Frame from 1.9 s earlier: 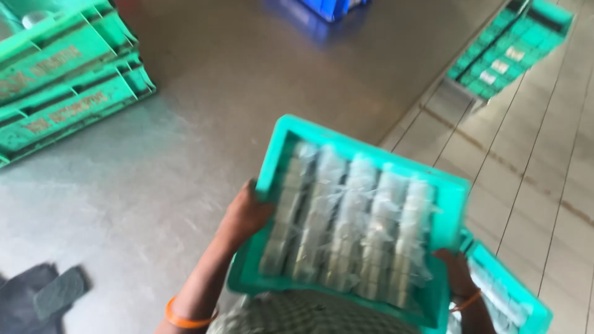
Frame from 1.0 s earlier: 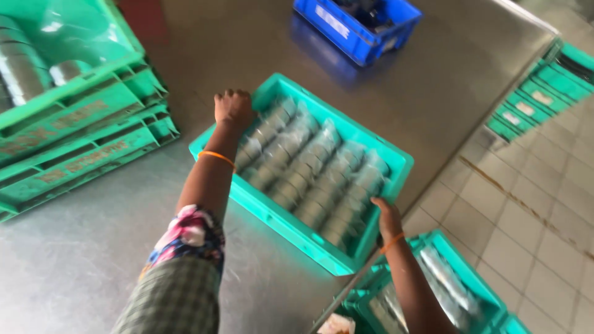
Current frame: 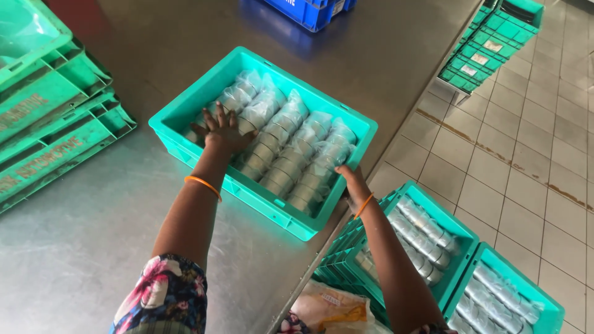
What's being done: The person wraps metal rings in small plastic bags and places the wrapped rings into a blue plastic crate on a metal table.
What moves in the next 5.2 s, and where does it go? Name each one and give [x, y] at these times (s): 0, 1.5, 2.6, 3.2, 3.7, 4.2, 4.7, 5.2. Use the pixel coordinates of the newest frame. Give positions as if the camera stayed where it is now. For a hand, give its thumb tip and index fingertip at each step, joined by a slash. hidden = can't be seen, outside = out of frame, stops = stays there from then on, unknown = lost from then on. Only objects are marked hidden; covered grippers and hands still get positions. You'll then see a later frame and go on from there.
teal plastic crate of wrapped rings: [265, 144] [277, 139] [283, 147] stops
shiny metal ring: hidden hidden [314, 172] [203, 258] [164, 272] [140, 266] [133, 272] [130, 248]
bunch of clear plastic bags: hidden hidden [323, 167] [220, 240] [205, 240] [346, 210] [336, 195] [334, 195]
left hand: [259, 135]/[233, 111] [267, 125]/[252, 97] [298, 160]/[289, 147] [184, 245]/[211, 214] [170, 247]/[200, 216] [170, 241]/[151, 255] [164, 251]/[134, 259] [148, 254]/[130, 240]
right hand: [338, 167]/[337, 161] [342, 167]/[362, 153] [341, 136]/[331, 137] [209, 199]/[214, 212] [208, 228]/[203, 214] [307, 206]/[315, 177] [310, 189]/[310, 164] [311, 194]/[304, 168]

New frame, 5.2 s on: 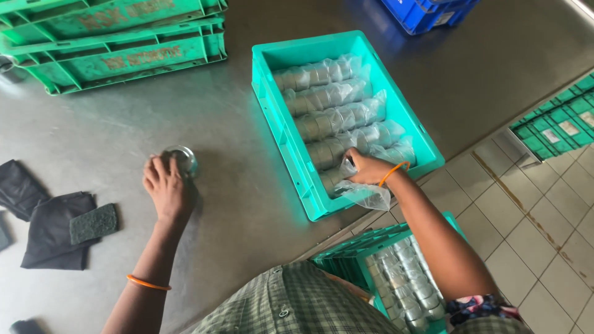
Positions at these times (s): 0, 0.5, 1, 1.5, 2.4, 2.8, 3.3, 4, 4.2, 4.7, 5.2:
shiny metal ring: [181, 162] [159, 148] stops
shiny metal ring: [351, 166] [339, 169] [223, 202] [218, 209] [175, 176] [162, 176] stops
shiny metal ring: hidden hidden hidden hidden [329, 179] [335, 173] [213, 217] [227, 207] [224, 180] [197, 147] [188, 138]
bunch of clear plastic bags: [365, 194] [368, 209] [256, 252] [245, 232] [370, 195] [373, 215] [265, 264] [391, 199] [376, 210] [369, 198] [300, 237]
left hand: [186, 176]/[177, 158] [272, 176]/[276, 162] [211, 190]/[232, 167] [200, 192]/[238, 184] [190, 192]/[184, 178] [215, 184]/[208, 174] [188, 205]/[231, 193] [228, 200]/[231, 187] [242, 190]/[240, 167] [211, 168]/[212, 143] [225, 181]/[250, 156]
right hand: [345, 184]/[346, 159] [354, 177]/[368, 138] [244, 223]/[244, 203] [255, 215]/[255, 204] [330, 186]/[338, 182] [342, 175]/[346, 169] [224, 235]/[237, 214] [355, 165]/[365, 148] [349, 190]/[357, 185] [335, 184]/[328, 180] [271, 211]/[265, 183]

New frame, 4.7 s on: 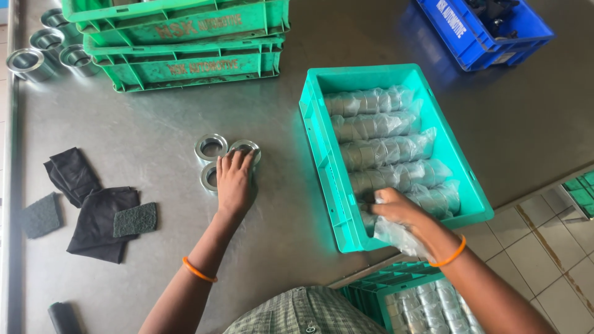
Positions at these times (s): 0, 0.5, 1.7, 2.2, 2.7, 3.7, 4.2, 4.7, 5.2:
shiny metal ring: [213, 177] [213, 177] [213, 177] [213, 177] [213, 177] [213, 177] [213, 177] [213, 177] [199, 169]
shiny metal ring: [244, 154] [240, 143] stops
shiny metal ring: hidden [295, 204] [247, 180] [242, 167] stops
shiny metal ring: hidden hidden [402, 210] [400, 196] [269, 203] [272, 220] [252, 231] [226, 214] [229, 194]
bunch of clear plastic bags: [399, 234] [335, 265] [433, 228] [423, 236] [303, 258] [293, 272] [419, 217] [436, 223] [448, 212]
left hand: [250, 174]/[256, 151] [272, 194]/[297, 173] [264, 193]/[270, 186] [262, 172]/[253, 152] [237, 187]/[274, 174] [239, 199]/[283, 199] [267, 221]/[272, 197] [224, 208]/[224, 191] [217, 190]/[217, 178]
right hand: [365, 212]/[359, 206] [310, 232]/[306, 202] [388, 208]/[421, 199] [408, 193]/[415, 178] [281, 227]/[278, 207] [269, 221]/[288, 221] [441, 183]/[459, 167] [411, 201]/[408, 188] [418, 202]/[424, 180]

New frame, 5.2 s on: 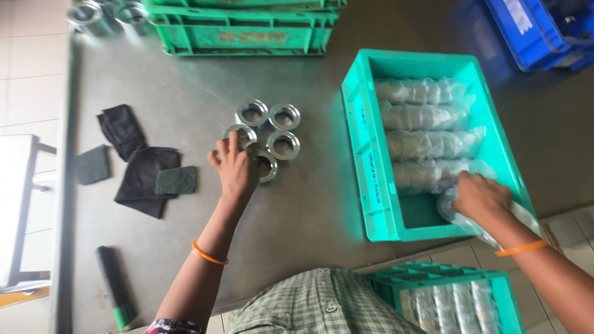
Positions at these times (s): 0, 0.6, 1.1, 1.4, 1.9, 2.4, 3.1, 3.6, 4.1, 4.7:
shiny metal ring: [453, 202] [299, 192] [307, 200] [303, 202] [304, 203] [305, 167] [310, 155] stops
shiny metal ring: hidden hidden hidden hidden hidden [465, 204] [351, 197] [309, 204] [312, 202] [304, 196]
bunch of clear plastic bags: [487, 221] [325, 259] [333, 261] [326, 265] [501, 221] [520, 224] [388, 249] [339, 249] [340, 261] [510, 223]
left hand: [253, 162]/[254, 150] [274, 178]/[305, 164] [268, 173]/[311, 180] [278, 174]/[314, 183] [302, 188]/[304, 197] [303, 186]/[310, 171] [328, 191]/[350, 176] [287, 189]/[308, 178] [280, 188]/[315, 192] [312, 203]/[304, 206]
right hand: [456, 205]/[466, 184] [305, 226]/[302, 200] [297, 228]/[300, 190] [302, 221]/[318, 218] [509, 190]/[537, 164] [466, 206]/[482, 191] [361, 207]/[363, 186] [322, 217]/[315, 203] [330, 217]/[344, 214] [490, 182]/[508, 170]

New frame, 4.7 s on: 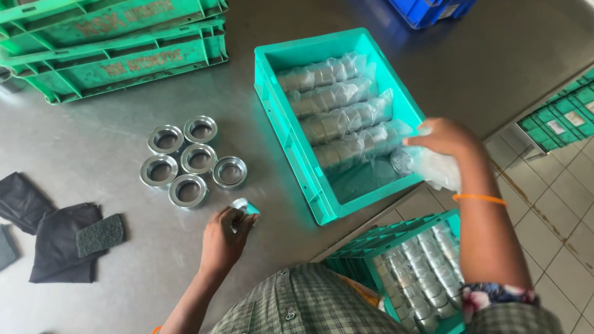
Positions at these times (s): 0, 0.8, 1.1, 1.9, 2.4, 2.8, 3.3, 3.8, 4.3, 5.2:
shiny metal ring: [243, 212] [224, 186] [212, 191] stops
shiny metal ring: [406, 161] [407, 160] [346, 157] [229, 233] [208, 254] [181, 239] [176, 237] stops
bunch of clear plastic bags: [436, 167] [463, 161] [395, 204] [285, 272] [336, 242] [326, 260] [304, 238] [299, 312] [306, 317] [326, 298]
small clear plastic bag: hidden hidden [348, 157] [227, 232] [289, 186] [280, 216] [238, 191] [214, 202] [231, 216] [244, 235]
left hand: [253, 217]/[247, 222] [228, 203]/[228, 185] [262, 205]/[267, 191] [207, 214]/[241, 209] [218, 236]/[204, 223] [212, 231]/[183, 207] [229, 193]/[240, 185] [200, 206]/[206, 184] [217, 215]/[223, 195] [235, 227]/[241, 215]
right hand: [408, 136]/[420, 120] [416, 149]/[417, 131] [369, 164]/[378, 130] [243, 247]/[253, 220] [318, 195]/[329, 180] [306, 221]/[312, 207] [297, 193]/[300, 166] [304, 287]/[299, 279] outside/[289, 330] [337, 310]/[313, 292]

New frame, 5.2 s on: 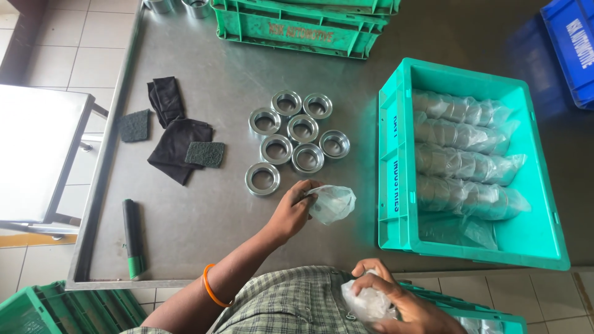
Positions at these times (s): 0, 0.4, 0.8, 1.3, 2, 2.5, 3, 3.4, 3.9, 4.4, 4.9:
bunch of clear plastic bags: [368, 302] [390, 272] [353, 223] [363, 221] [401, 238] [387, 213] [413, 195] [437, 172] [396, 177] [384, 193] [301, 224]
small clear plastic bag: [331, 203] [340, 200] [366, 197] [378, 183] [381, 176] [399, 181] [404, 178] hidden hidden hidden hidden
left hand: [316, 194]/[324, 187] [325, 188]/[332, 183] [352, 210]/[359, 184] [361, 189]/[355, 192] [361, 154]/[353, 157] [384, 188]/[383, 187] [394, 199]/[396, 195] [387, 192]/[384, 185] [369, 185]/[367, 178] [366, 228]/[362, 222] [278, 250]/[278, 246]
right hand: [375, 319]/[358, 289] [382, 312]/[386, 268] [345, 235]/[358, 219] [367, 228]/[369, 214] [398, 255]/[417, 230] [386, 229]/[394, 209] [411, 212]/[428, 192] [432, 177]/[477, 162] [388, 203]/[408, 186] [378, 207]/[400, 204] [303, 228]/[317, 226]

